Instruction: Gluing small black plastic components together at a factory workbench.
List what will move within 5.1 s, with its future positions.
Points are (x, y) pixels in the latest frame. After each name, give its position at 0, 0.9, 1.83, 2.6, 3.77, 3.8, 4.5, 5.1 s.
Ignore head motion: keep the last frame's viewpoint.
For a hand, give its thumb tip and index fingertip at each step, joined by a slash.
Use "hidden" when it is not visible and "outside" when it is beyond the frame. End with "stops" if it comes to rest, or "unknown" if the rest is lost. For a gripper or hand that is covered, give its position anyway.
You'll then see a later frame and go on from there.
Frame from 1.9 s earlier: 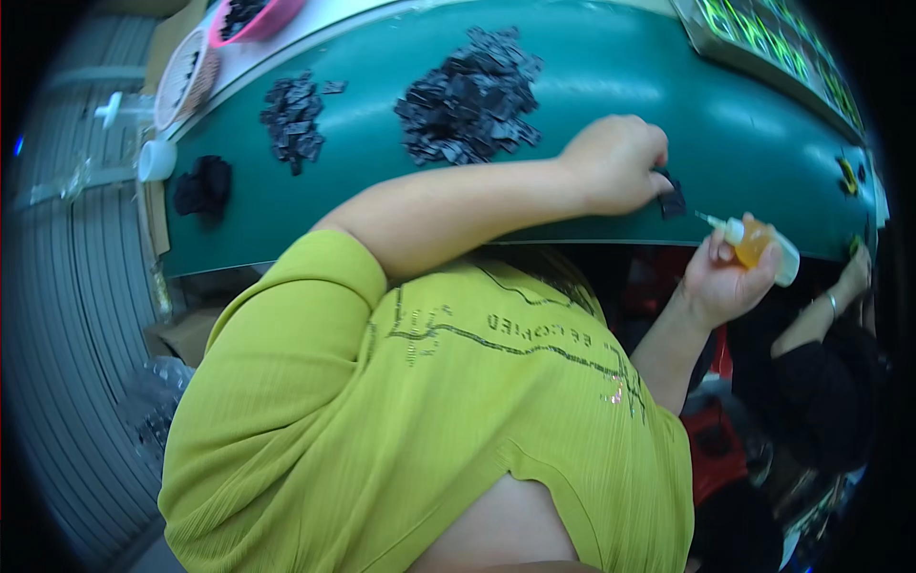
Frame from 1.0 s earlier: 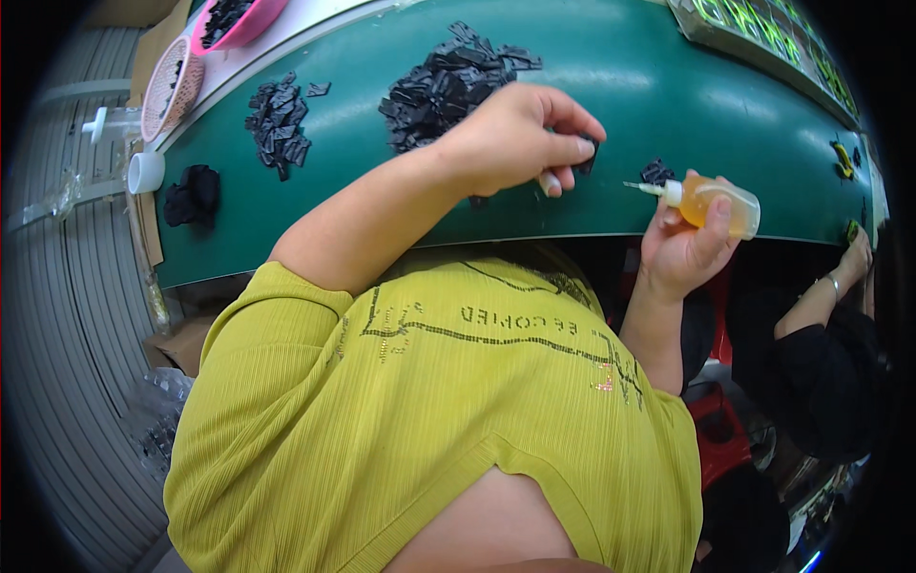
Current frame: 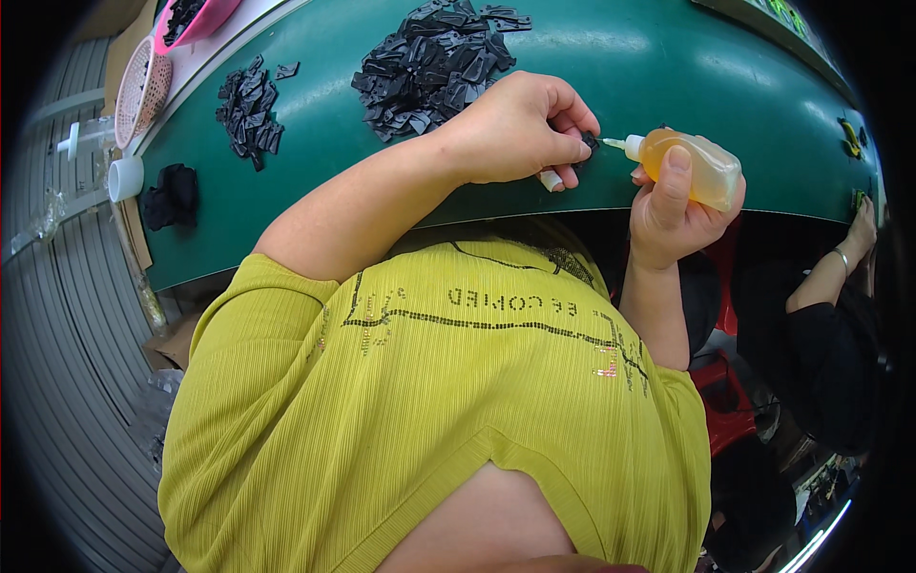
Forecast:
glue squeeze bottle: (687, 166) (669, 168) (711, 183) (701, 169) (681, 186) (680, 186) (685, 176) (731, 195)
small black plastic piece: (588, 143) (578, 143) (634, 130) (634, 130) (634, 130) (634, 130) (634, 130) hidden
small black plastic piece: hidden hidden (509, 20) (575, 148) (580, 143) (580, 143) (581, 142) (639, 117)
left hand: (588, 150)/(588, 136) (579, 138)/(580, 129) (498, 26)/(489, 3) (577, 147)/(585, 125) (580, 145)/(583, 130) (580, 144)/(583, 129) (579, 143)/(582, 128) (526, 22)/outside
right hand: (678, 153)/(700, 147) (657, 157)/(680, 144) (713, 177)/(722, 155) (705, 159)/(710, 142) (677, 176)/(700, 159) (672, 176)/(696, 158) (676, 165)/(695, 157) (736, 189)/(740, 170)

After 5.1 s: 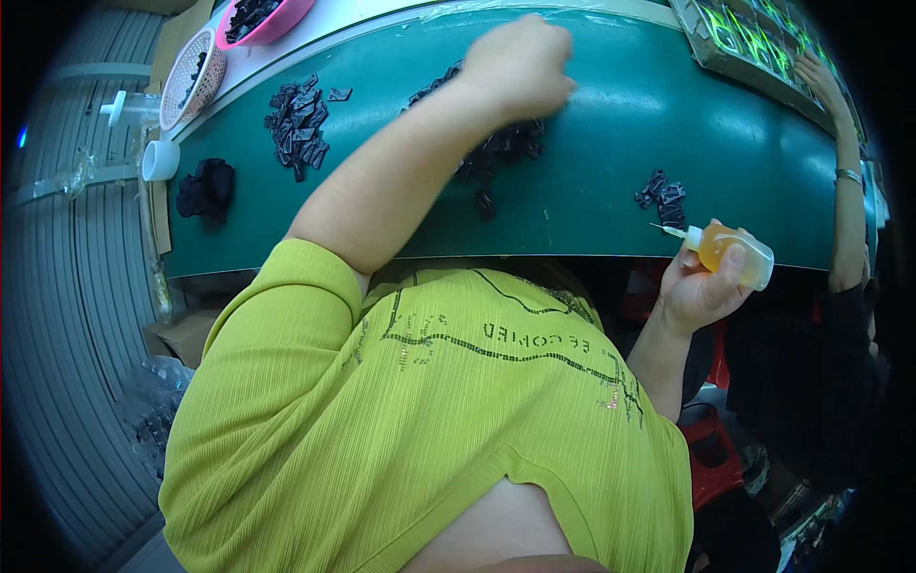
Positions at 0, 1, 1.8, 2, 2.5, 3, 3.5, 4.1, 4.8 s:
glue squeeze bottle: (733, 255) (687, 225) (682, 238) (675, 233) (682, 233) (735, 260) (714, 243) (686, 220) (690, 222)
small black plastic piece: hidden (594, 201) (592, 201) (591, 200) (592, 199) (632, 193) (632, 193) hidden hidden
small black plastic piece: hidden hidden hidden hidden hidden hidden (491, 28) (592, 193) (591, 196)
left hand: (566, 81)/(555, 57) (592, 199)/(597, 190) (593, 193)/(596, 188) (593, 193)/(595, 187) (593, 192)/(595, 186) (624, 162)/(614, 147) (503, 39)/(486, 36) (586, 194)/(592, 179) (586, 197)/(590, 184)
right hand: (738, 249)/(743, 232) (676, 211)/(699, 206) (676, 229)/(692, 217) (664, 223)/(685, 213) (673, 220)/(690, 212) (741, 255)/(745, 235) (713, 236)/(722, 216) (674, 209)/(699, 199) (678, 206)/(703, 201)

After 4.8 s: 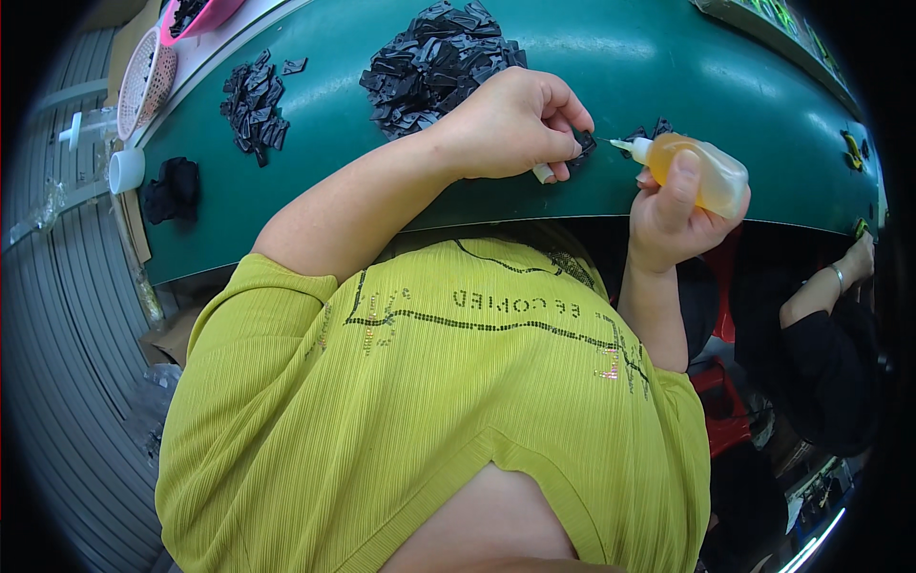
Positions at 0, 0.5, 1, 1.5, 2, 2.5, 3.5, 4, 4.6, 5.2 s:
glue squeeze bottle: (696, 173) (678, 178) (673, 176) (747, 209) (735, 193) (721, 173) (698, 169) (699, 185) (683, 173) (737, 199)
small black plastic piece: (582, 146) (580, 145) (581, 144) (642, 133) (633, 122) (633, 122) (633, 122) (633, 122) (633, 122) hidden
small black plastic piece: hidden hidden hidden hidden (496, 2) (571, 125) (593, 146) (591, 143) (587, 139) (631, 137)
left hand: (576, 147)/(580, 132) (578, 142)/(579, 129) (576, 141)/(577, 129) (641, 118)/(634, 95) (493, 5)/outside (584, 111)/(579, 93) (590, 158)/(592, 134) unknown
right hand: (682, 155)/(708, 151) (666, 170)/(692, 152) (657, 164)/(689, 149) (761, 210)/(753, 184) (741, 187)/(742, 164) (727, 164)/(726, 147) (688, 153)/(708, 150) (694, 175)/(708, 162) (666, 160)/(694, 151) (747, 195)/(738, 175)

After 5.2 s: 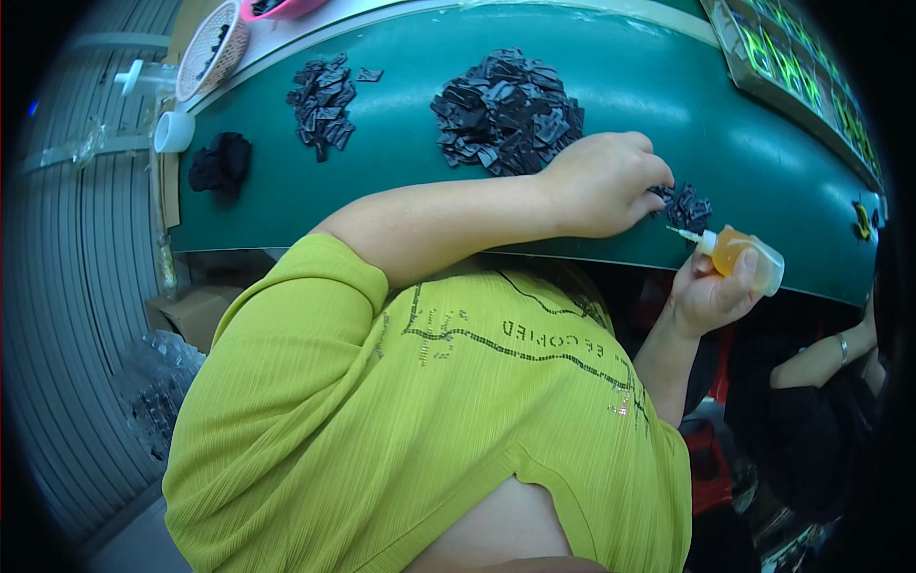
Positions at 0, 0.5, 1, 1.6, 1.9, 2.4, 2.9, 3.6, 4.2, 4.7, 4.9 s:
glue squeeze bottle: (746, 259) (738, 249) (734, 246) (728, 243) (727, 241) (716, 227) (717, 227) (697, 234) (762, 262) (751, 258) (746, 254)
small black plastic piece: hidden hidden (572, 98) (629, 198) (626, 190) (624, 192) (620, 193) (616, 197) (641, 188) (636, 215) (636, 215)
left hand: (653, 198)/(658, 180) (545, 67)/(536, 49) (583, 93)/(562, 78) (628, 198)/(635, 181) (624, 196)/(634, 185) (626, 194)/(629, 186) (622, 195)/(626, 186) (621, 191)/(622, 186) (632, 192)/(632, 176) (351, 60)/(337, 49) (350, 60)/(337, 51)
right hand: (755, 256)/(749, 238) (741, 240)/(744, 230) (738, 235)/(737, 226) (728, 233)/(737, 222) (724, 231)/(735, 221) (705, 211)/(729, 213) (707, 212)/(729, 210) (685, 224)/(710, 214) (771, 258)/(767, 243) (759, 252)/(757, 236) (752, 246)/(752, 230)

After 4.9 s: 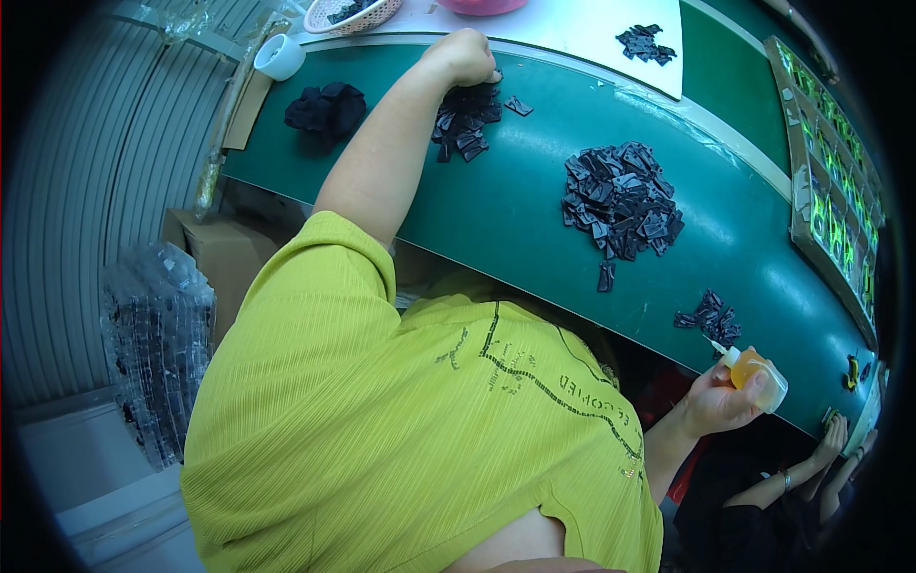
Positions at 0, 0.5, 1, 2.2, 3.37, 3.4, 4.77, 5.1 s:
glue squeeze bottle: (756, 378) (755, 378) (753, 365) (745, 359) (748, 363) (755, 367) (749, 364) (735, 350)
small black plastic piece: (518, 106) (531, 113) (686, 310) (689, 302) (688, 302) (690, 300) (761, 264) (761, 264)
small black plastic piece: hidden hidden hidden hidden hidden hidden (669, 270) (669, 303)
left hand: (491, 79)/(481, 64) (521, 113)/(515, 98) (679, 322)/(672, 305) (679, 299)/(683, 293) (683, 295)/(684, 289) (684, 294)/(685, 288) (663, 263)/(674, 254) (669, 303)/(671, 292)
right hand: (763, 373)/(765, 361) (761, 376)/(766, 361) (760, 360)/(765, 349) (744, 345)/(756, 349) (747, 354)/(757, 351) (756, 363)/(763, 357) (752, 361)/(762, 349) (735, 338)/(751, 339)

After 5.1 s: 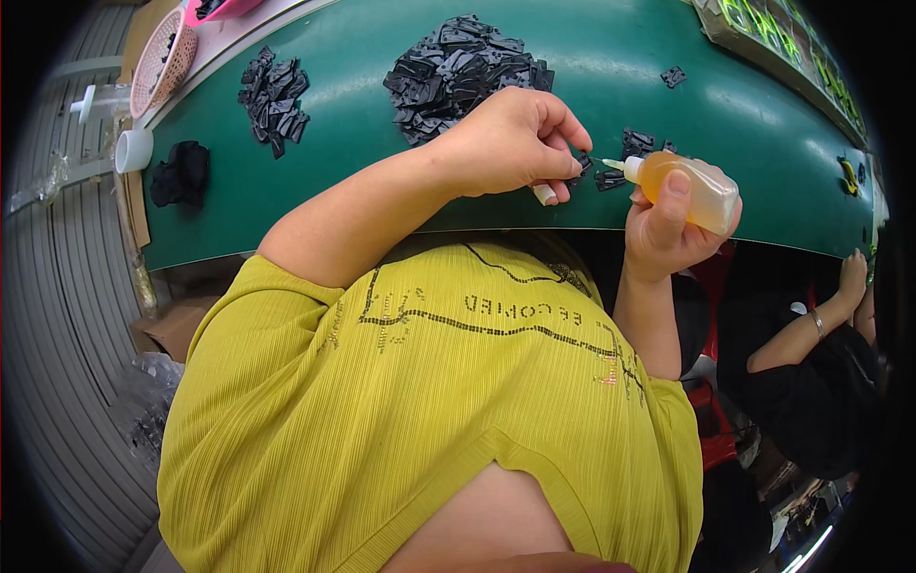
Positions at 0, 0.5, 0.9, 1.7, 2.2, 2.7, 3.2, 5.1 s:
glue squeeze bottle: (687, 189) (678, 185) (690, 192) (672, 193) (739, 203) (735, 203) (721, 199) (670, 194)
small black plastic piece: (580, 166) (577, 165) (577, 161) (613, 104) (631, 74) (654, 78) stops
right hand: (677, 175)/(704, 168) (661, 169)/(695, 164) (680, 181)/(699, 174) (658, 181)/(681, 171) (749, 205)/(739, 188) (748, 201)/(735, 185) (725, 192)/(722, 173) (660, 182)/(680, 172)

